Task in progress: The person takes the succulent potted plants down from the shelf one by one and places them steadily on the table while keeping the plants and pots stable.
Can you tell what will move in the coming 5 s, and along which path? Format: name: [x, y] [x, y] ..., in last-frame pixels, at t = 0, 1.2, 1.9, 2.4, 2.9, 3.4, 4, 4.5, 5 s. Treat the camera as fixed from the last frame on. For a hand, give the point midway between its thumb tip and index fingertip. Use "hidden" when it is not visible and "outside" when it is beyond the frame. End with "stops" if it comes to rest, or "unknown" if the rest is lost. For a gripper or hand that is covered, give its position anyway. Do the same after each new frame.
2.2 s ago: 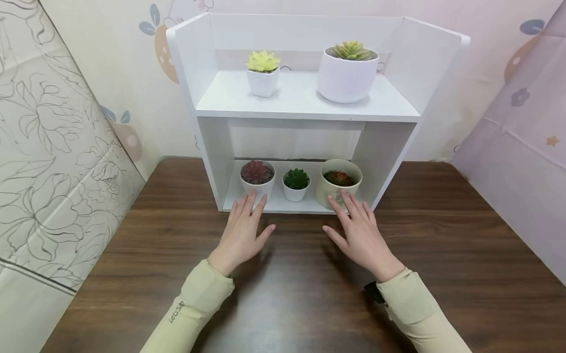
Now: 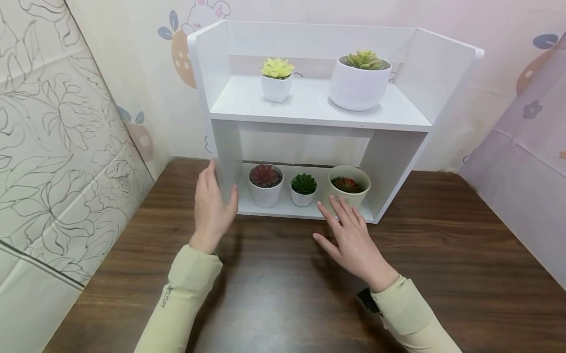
left hand: [231, 173] [230, 157] stops

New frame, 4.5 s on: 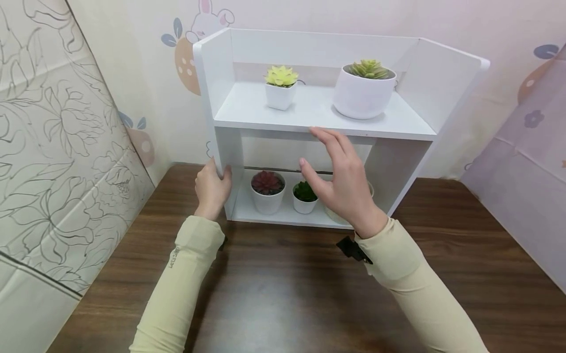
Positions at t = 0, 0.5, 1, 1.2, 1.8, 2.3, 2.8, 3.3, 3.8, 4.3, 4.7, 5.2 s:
right hand: [314, 145] [312, 129] [310, 115] [309, 109] [306, 102] [307, 97] [304, 95] [298, 100] [295, 97] [294, 94] stops

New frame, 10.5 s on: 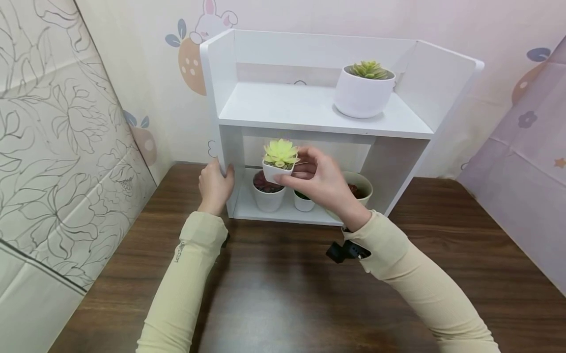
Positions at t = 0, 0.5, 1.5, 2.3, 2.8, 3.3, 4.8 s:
yellow-green succulent in small square white pot: [279, 162] [277, 168] [276, 181] [276, 190] [275, 195] [273, 199] [271, 214]
right hand: [291, 167] [290, 173] [289, 187] [287, 196] [286, 201] [286, 207] [284, 219]

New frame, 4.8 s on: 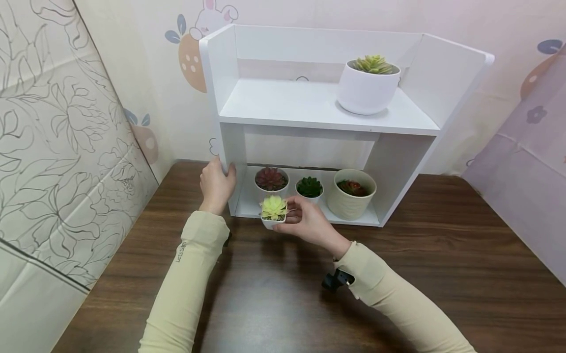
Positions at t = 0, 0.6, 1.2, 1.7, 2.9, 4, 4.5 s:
yellow-green succulent in small square white pot: [273, 213] [273, 218] [272, 221] [271, 225] [270, 233] stops
right hand: [286, 218] [286, 223] [286, 227] [285, 231] [284, 237] stops

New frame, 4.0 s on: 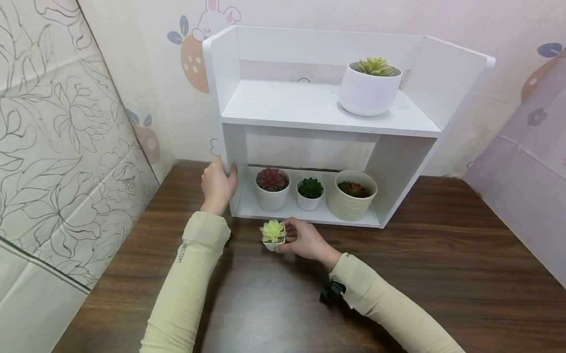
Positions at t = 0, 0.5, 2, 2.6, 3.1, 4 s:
right hand: [286, 240] [288, 241] [291, 242] [292, 241] [293, 237] [298, 228]

